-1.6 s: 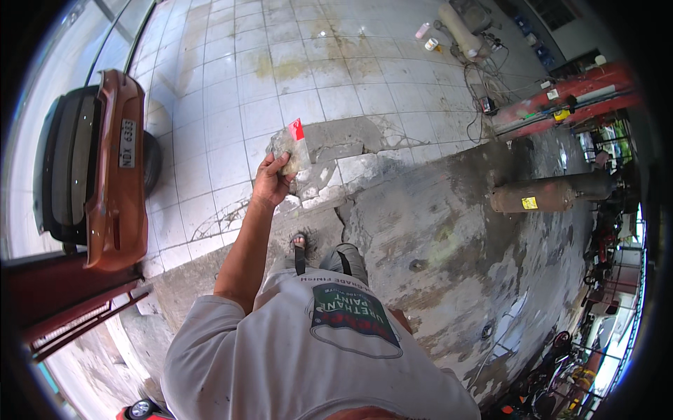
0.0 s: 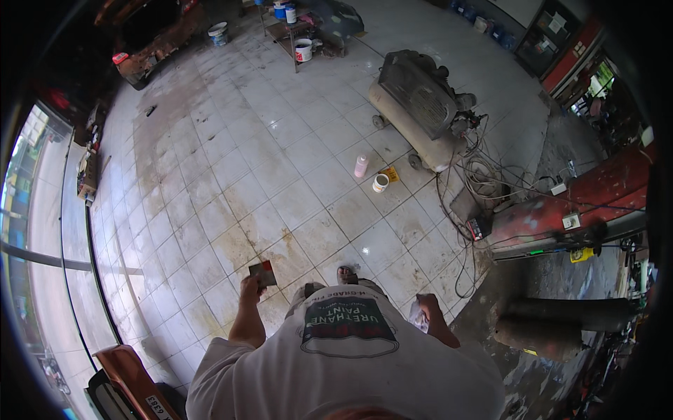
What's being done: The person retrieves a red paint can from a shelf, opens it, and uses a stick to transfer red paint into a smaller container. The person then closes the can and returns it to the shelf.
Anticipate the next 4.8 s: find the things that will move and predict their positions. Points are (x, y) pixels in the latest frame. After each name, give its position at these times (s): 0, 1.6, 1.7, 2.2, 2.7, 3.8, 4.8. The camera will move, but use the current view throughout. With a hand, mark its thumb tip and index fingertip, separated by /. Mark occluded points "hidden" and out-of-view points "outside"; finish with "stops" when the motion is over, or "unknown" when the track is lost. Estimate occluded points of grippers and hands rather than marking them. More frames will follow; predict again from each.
putty spreader with red corner patch: (263, 274) (287, 12) (286, 8) outside outside outside outside
smeared gray metal scraper blade: hidden (292, 1) (292, 1) (292, 1) (291, 9) hidden (395, 2)
paint-stained white rag: (417, 316) (393, 62) (384, 53) (323, 12) (312, 9) outside (438, 49)
left hand: (258, 275)/(261, 277) (283, 13)/(283, 14) (284, 9)/(284, 11) (300, 2)/(300, 3) (294, 10)/(293, 16) outside outside/(393, 2)
right hand: (414, 298)/(416, 303) (387, 54)/(392, 60) (379, 46)/(383, 51) (321, 8)/(322, 11) (312, 1)/(312, 5) outside (447, 44)/(443, 47)

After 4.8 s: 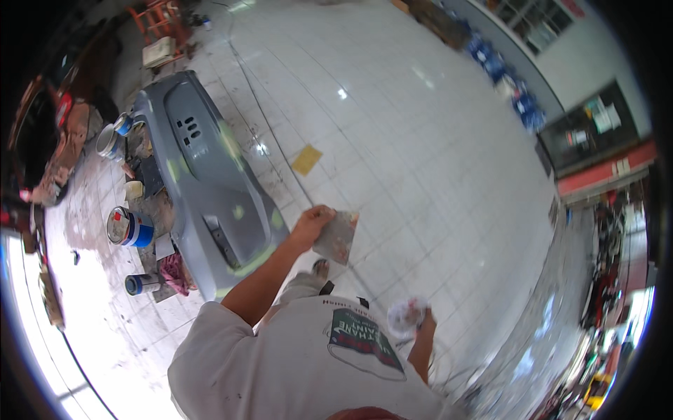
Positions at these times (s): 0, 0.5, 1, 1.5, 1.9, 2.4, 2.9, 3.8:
smeared gray metal scraper blade: (336, 236) (325, 177) (294, 112) (272, 66) (273, 81) (239, 29) (230, 22) outside
paint-stained white rag: (406, 317) (455, 220) (426, 105) (374, 50) (343, 24) (331, 18) outside outside
left hand: (332, 214)/(334, 218) (328, 172)/(324, 173) (313, 212)/(304, 217) (270, 57)/(267, 63) (274, 79)/(270, 86) (238, 24)/(234, 29) (228, 20)/(226, 24) outside
right hand: (428, 305)/(420, 303) (444, 229)/(450, 226) (416, 81)/(422, 93) (400, 93)/(399, 95) (335, 20)/(341, 24) (325, 17)/(326, 19) outside outside

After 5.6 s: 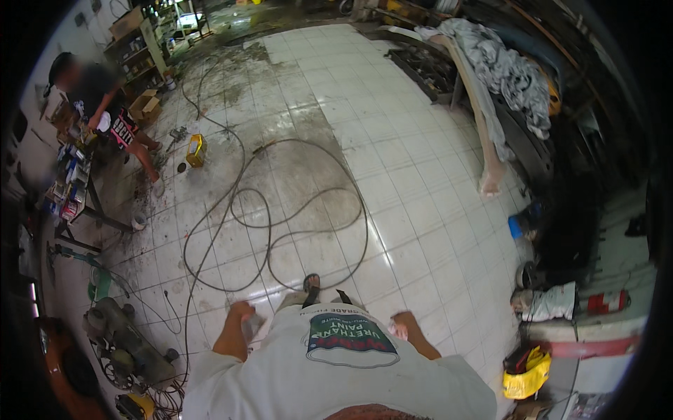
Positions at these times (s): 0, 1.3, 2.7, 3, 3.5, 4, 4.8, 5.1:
smeared gray metal scraper blade: (253, 327) (285, 86) (301, 17) (298, 14) outside (291, 6) outside outside
paint-stained white rag: (399, 330) hidden (362, 33) (347, 8) (345, 2) outside hidden hidden
left hand: (253, 313)/(248, 311) (287, 76)/(283, 80) (299, 13)/(297, 15) (294, 12)/(294, 13) outside (292, 5)/(289, 6) outside outside
right hand: (390, 328)/(393, 320) (379, 107)/(378, 112) (359, 30)/(361, 35) (344, 4)/(346, 7) (349, 7)/(353, 10) outside outside outside

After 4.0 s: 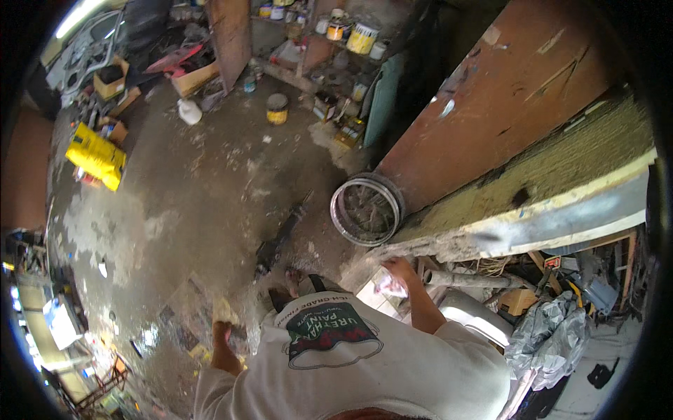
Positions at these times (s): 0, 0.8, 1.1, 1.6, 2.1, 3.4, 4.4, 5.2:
smeared gray metal scraper blade: (238, 339) (217, 142) (274, 77) (312, 9) outside outside hidden outside
paint-stained white rag: (388, 282) hidden hidden (364, 162) hidden hidden hidden (363, 113)
left hand: (230, 321)/(222, 313) (219, 124)/(216, 127) (283, 63)/(280, 63) (320, 4)/(320, 2) outside outside outside outside
right hand: (381, 264)/(383, 263) (349, 226)/(349, 229) (342, 198)/(344, 194) (365, 149)/(366, 148) (355, 148)/(356, 150) (335, 141)/(335, 145) (346, 134)/(345, 139) (366, 107)/(372, 107)

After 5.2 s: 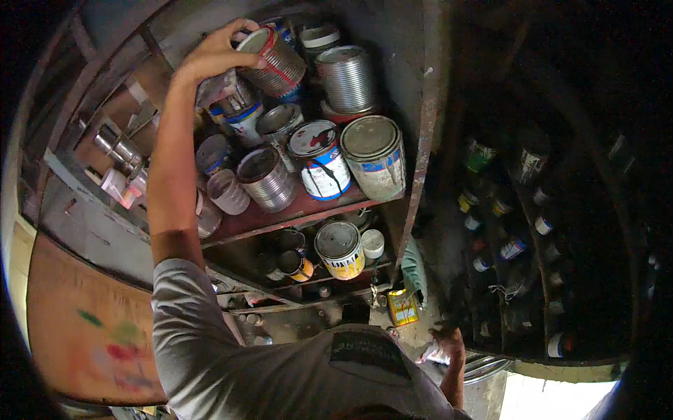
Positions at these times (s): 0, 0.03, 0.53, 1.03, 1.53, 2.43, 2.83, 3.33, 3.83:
smeared gray metal scraper blade: (216, 88) (207, 95) (232, 268) (302, 309) (312, 313) (371, 388) hidden hidden hidden
paint-stained white rag: (434, 353) (436, 347) (427, 325) (409, 287) (413, 291) (428, 409) outside hidden hidden
ribbed can of red paint: (273, 63) (269, 65) (314, 228) (352, 281) (356, 288) (384, 389) (403, 417) outside outside
round can lid with red underside: (253, 44) (247, 46) (292, 216) (335, 274) (339, 280) (372, 381) outside outside outside
left hand: (261, 65)/(259, 35) (254, 69)/(253, 35) (290, 260)/(313, 180) (335, 303)/(361, 255) (340, 311)/(363, 262) (396, 386)/(402, 379) outside outside outside
right hand: (428, 340)/(432, 331) (429, 334)/(432, 323) (317, 281)/(351, 193) (350, 302)/(373, 260) (356, 309)/(378, 267) (375, 403)/(413, 384) outside outside outside

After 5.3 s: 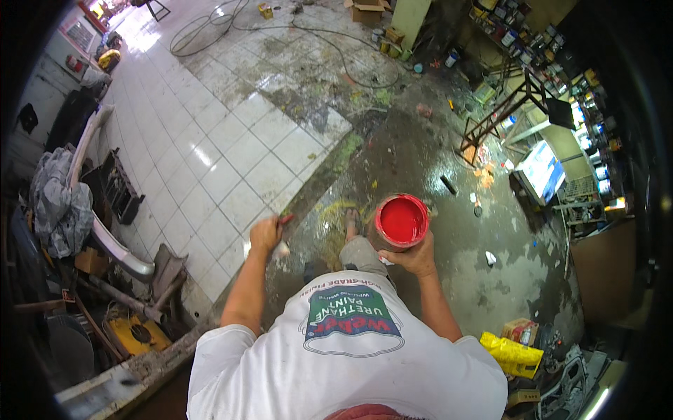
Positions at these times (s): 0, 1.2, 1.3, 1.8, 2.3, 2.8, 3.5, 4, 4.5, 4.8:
smeared gray metal scraper blade: (280, 250) (253, 73) (255, 57) (252, 28) (251, 9) outside outside outside outside outside
paint-stained white rag: hidden (347, 17) (343, 11) outside outside outside outside stops
ribbed can of red paint: (400, 224) (358, 7) (353, 2) outside outside outside outside outside outside outside
round can lid with red underside: (285, 219) (258, 62) (261, 45) (258, 21) (257, 5) outside outside outside outside outside
left hand: (281, 226)/(275, 226) (253, 62)/(250, 64) (255, 47)/(252, 49) (259, 71)/(257, 75) (253, 5)/(251, 7) outside outside outside outside outside
right hand: (380, 253)/(404, 207) (346, 16)/(357, 8) (342, 9)/(352, 3) outside outside outside outside outside outside outside

